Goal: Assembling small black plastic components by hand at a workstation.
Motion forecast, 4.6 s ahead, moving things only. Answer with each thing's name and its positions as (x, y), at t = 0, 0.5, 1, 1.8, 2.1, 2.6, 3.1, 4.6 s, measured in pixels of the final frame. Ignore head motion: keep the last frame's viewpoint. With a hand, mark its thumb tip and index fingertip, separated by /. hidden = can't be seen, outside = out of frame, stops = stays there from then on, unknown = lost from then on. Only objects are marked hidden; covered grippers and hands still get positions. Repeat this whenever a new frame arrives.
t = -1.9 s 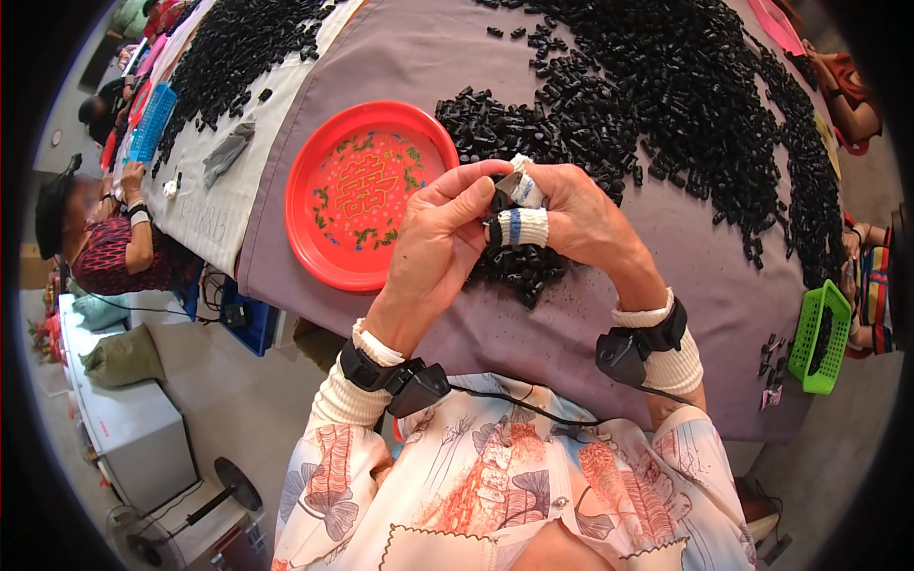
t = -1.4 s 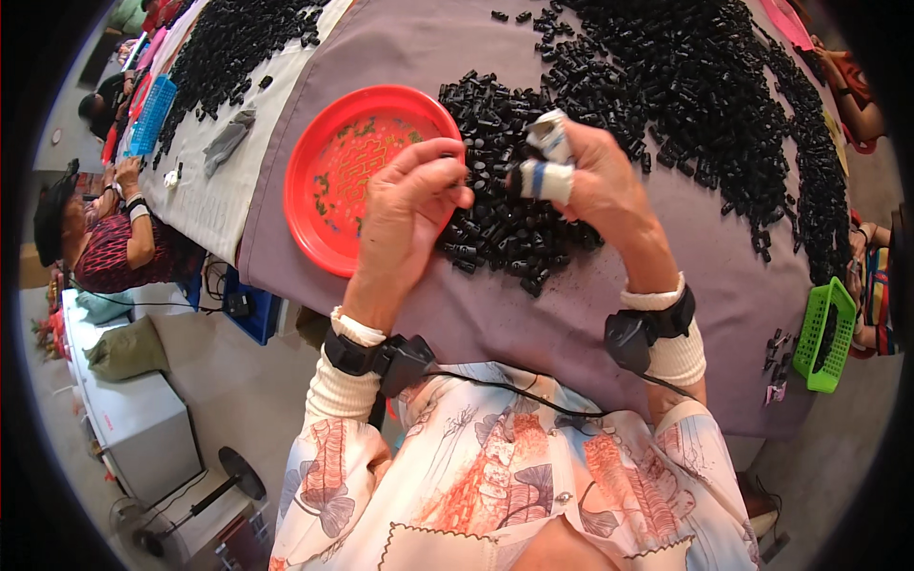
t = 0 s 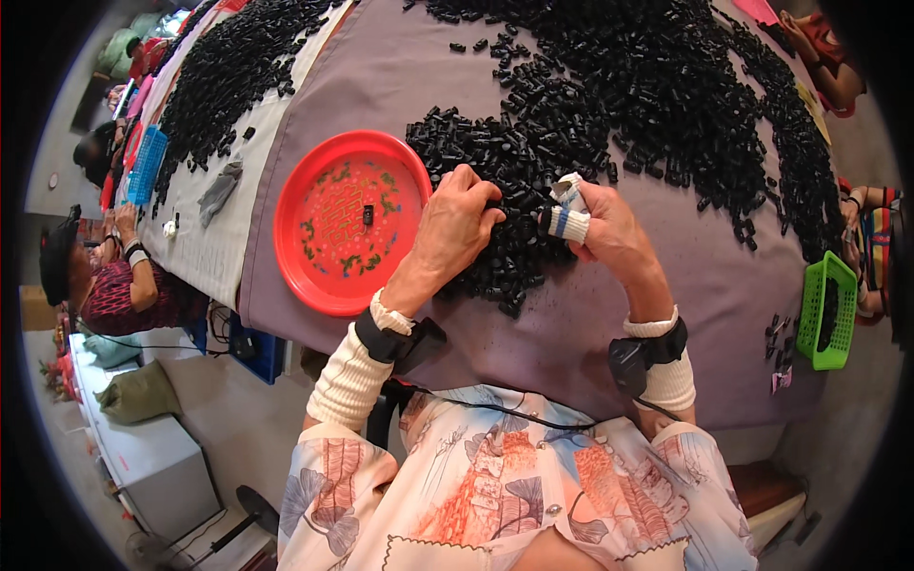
small metal trimming blade: (560, 190) (512, 176) (426, 146) (453, 187) (453, 190) (455, 194) (457, 201) (467, 201)
small black plastic component: hidden (463, 193) (398, 204) (438, 202) (441, 210) (440, 210) (445, 218) (456, 218)
left hand: (498, 212)/(495, 194) (445, 193)/(452, 191) (382, 210)/(400, 195) (408, 198)/(437, 176) (413, 200)/(437, 178) (413, 200)/(437, 180) (419, 202)/(445, 184) (432, 201)/(456, 187)
right hand: (544, 212)/(554, 218) (499, 210)/(499, 193) (414, 191)/(425, 180) (446, 234)/(465, 216) (446, 234)/(466, 218) (448, 242)/(468, 222) (451, 249)/(470, 222) (457, 250)/(477, 225)

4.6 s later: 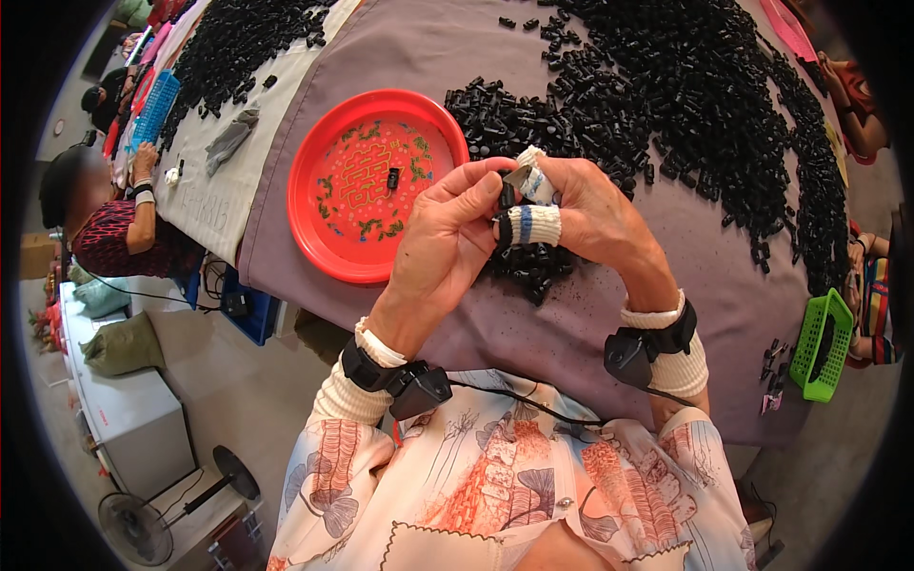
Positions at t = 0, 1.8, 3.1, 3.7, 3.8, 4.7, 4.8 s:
small metal trimming blade: (517, 177) (524, 169) (579, 154) (593, 171) (590, 172) (515, 163) (512, 164)
small black plastic component: (507, 193) (504, 178) hidden (307, 205) stops
left hand: (484, 171)/(509, 160) (495, 183)/(505, 151) (391, 174)/(393, 152) (518, 197)/(505, 185) (523, 197)/(512, 184) (470, 170)/(491, 139) (473, 171)/(494, 142)
right hand: (503, 227)/(522, 204) (515, 193)/(517, 203) (564, 171)/(562, 178) (580, 188)/(579, 193) (576, 188)/(580, 196) (497, 215)/(523, 189) (495, 218)/(519, 191)

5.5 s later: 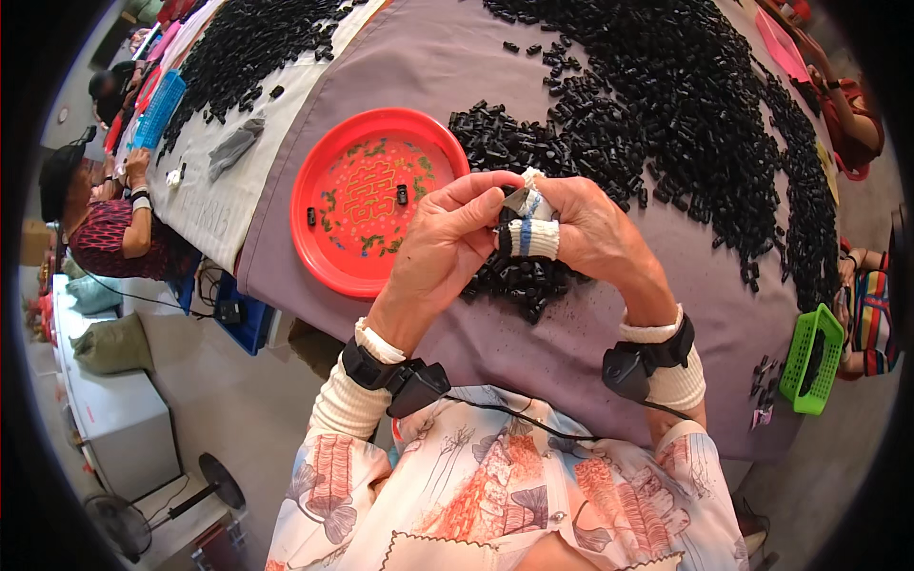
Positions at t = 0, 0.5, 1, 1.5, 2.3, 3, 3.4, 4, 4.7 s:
small metal trimming blade: (516, 200) (518, 194) (533, 181) (530, 182) (590, 192) (590, 207) (563, 171) (516, 166) (520, 175)
small black plastic component: (506, 214) (506, 209) (513, 201) (493, 190) (435, 202) (396, 211) stops
small black plastic component: hidden hidden hidden hidden hidden hidden (492, 173) (481, 200) (493, 182)
left hand: (488, 186)/(515, 175) (486, 187)/(517, 174) (492, 185)/(512, 171) (474, 185)/(491, 162) (453, 200)/(451, 189) (525, 198)/(523, 184) (479, 172)/(497, 150) (465, 185)/(486, 167) (470, 172)/(494, 149)
right hand: (503, 240)/(523, 221) (507, 242)/(523, 218) (509, 228)/(527, 209) (511, 218)/(521, 208) (579, 214)/(582, 217) (577, 227)/(583, 227) (541, 207)/(548, 193) (499, 206)/(508, 189) (501, 224)/(520, 207)

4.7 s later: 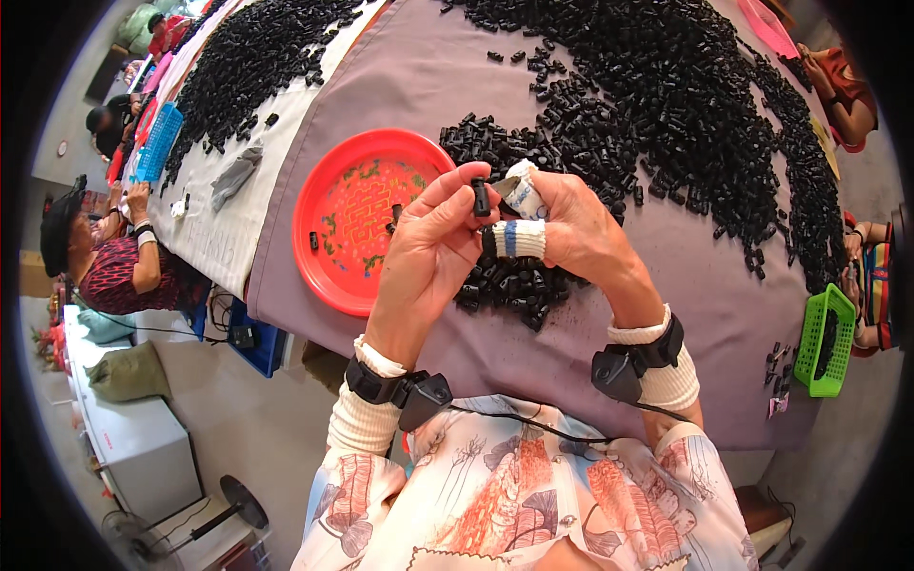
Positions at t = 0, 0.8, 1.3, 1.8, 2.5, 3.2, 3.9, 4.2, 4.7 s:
small metal trimming blade: (506, 187) (510, 200) (526, 190) (526, 197) (550, 201) (531, 200) (527, 212) stops
small black plastic component: (480, 197) (501, 216) (503, 214) (505, 213) (461, 216) (508, 218) (517, 228) stops
left hand: (456, 189)/(478, 164) (486, 202)/(501, 178) (484, 203)/(501, 177) (488, 209)/(499, 182) (443, 207)/(458, 188) (490, 212)/(509, 192) (498, 209)/(520, 194) (498, 208)/(520, 194) (507, 206)/(527, 195)
right hand: (490, 237)/(509, 218) (496, 249)/(519, 236) (509, 237)/(524, 222) (508, 236)/(518, 236) (533, 229)/(535, 224) (511, 244)/(529, 236) (513, 259)/(536, 241) stops

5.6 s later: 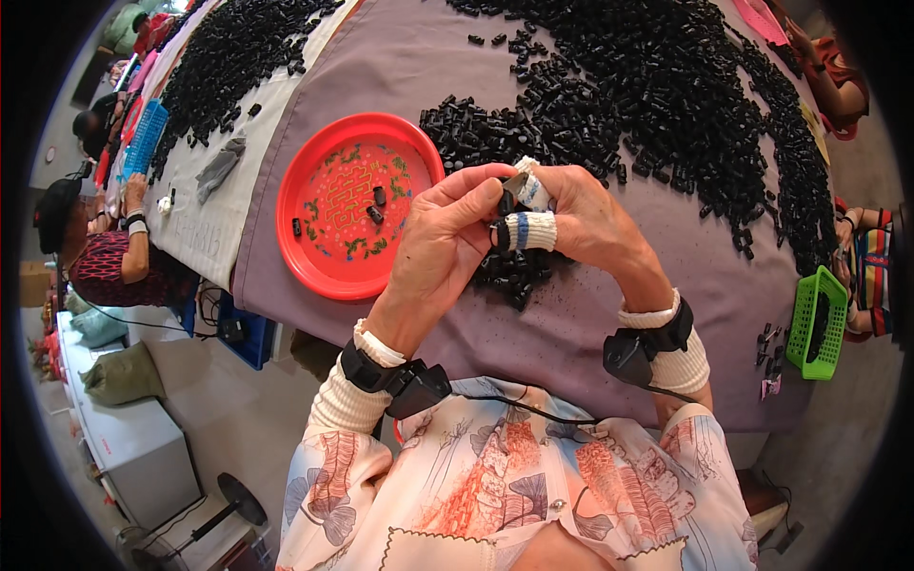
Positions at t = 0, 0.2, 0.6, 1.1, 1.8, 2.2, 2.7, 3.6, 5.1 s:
small metal trimming blade: (516, 184) (514, 188) (517, 186) (518, 190) (522, 179) (514, 186) (514, 192) (504, 181) (494, 188)
small black plastic component: (506, 201) (504, 203) (508, 203) (509, 207) (506, 196) (504, 202) (506, 207) (486, 195) (480, 204)
left hand: (485, 179)/(508, 167) (486, 182)/(505, 168) (490, 183)/(507, 171) (491, 182)/(509, 170) (488, 188)/(506, 170) (485, 188)/(505, 171) (488, 190)/(504, 173) (463, 183)/(485, 165) (460, 190)/(477, 171)
right hand: (498, 234)/(524, 217) (497, 232)/(517, 218) (499, 233)/(520, 215) (500, 232)/(517, 219) (500, 230)/(518, 215) (497, 233)/(518, 216) (498, 235)/(516, 219) (483, 228)/(503, 219) (478, 235)/(500, 226)

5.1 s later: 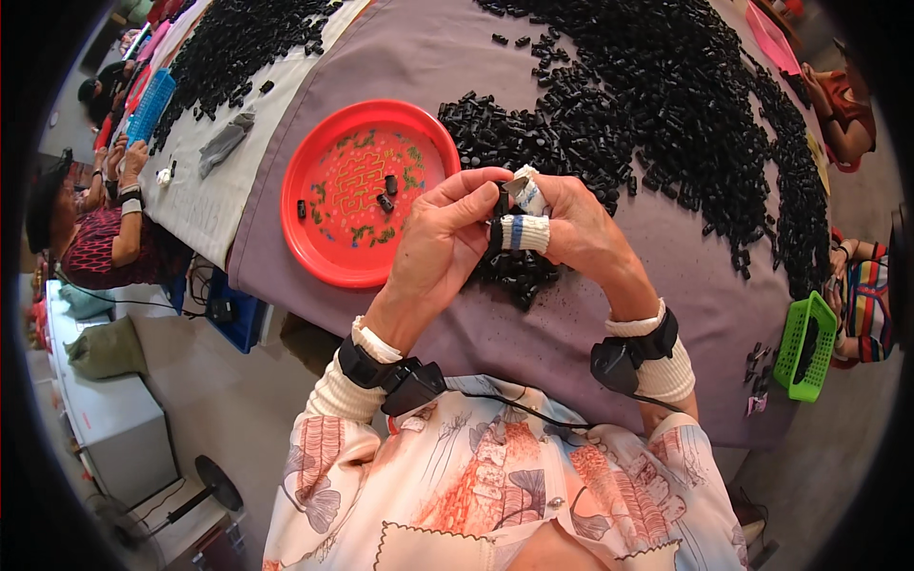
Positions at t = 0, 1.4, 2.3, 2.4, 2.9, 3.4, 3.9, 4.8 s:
small metal trimming blade: (516, 187) (513, 190) (515, 192) (514, 196) (514, 195) (507, 212) (574, 165) (574, 177)
small black plastic component: (501, 201) (508, 205) (509, 207) (509, 209) (506, 205) (502, 204) (436, 206) (354, 212)
left hand: (483, 185)/(500, 169) (489, 184)/(511, 173) (489, 187)/(508, 176) (489, 186)/(508, 176) (482, 188)/(505, 178) (482, 191)/(503, 179) (399, 204)/(400, 191) (508, 214)/(504, 198)
right hand: (497, 232)/(517, 225) (500, 232)/(521, 219) (500, 231)/(521, 226) (499, 235)/(519, 226) (499, 240)/(516, 221) (498, 249)/(519, 229) (564, 182)/(563, 193) (564, 201)/(560, 195)

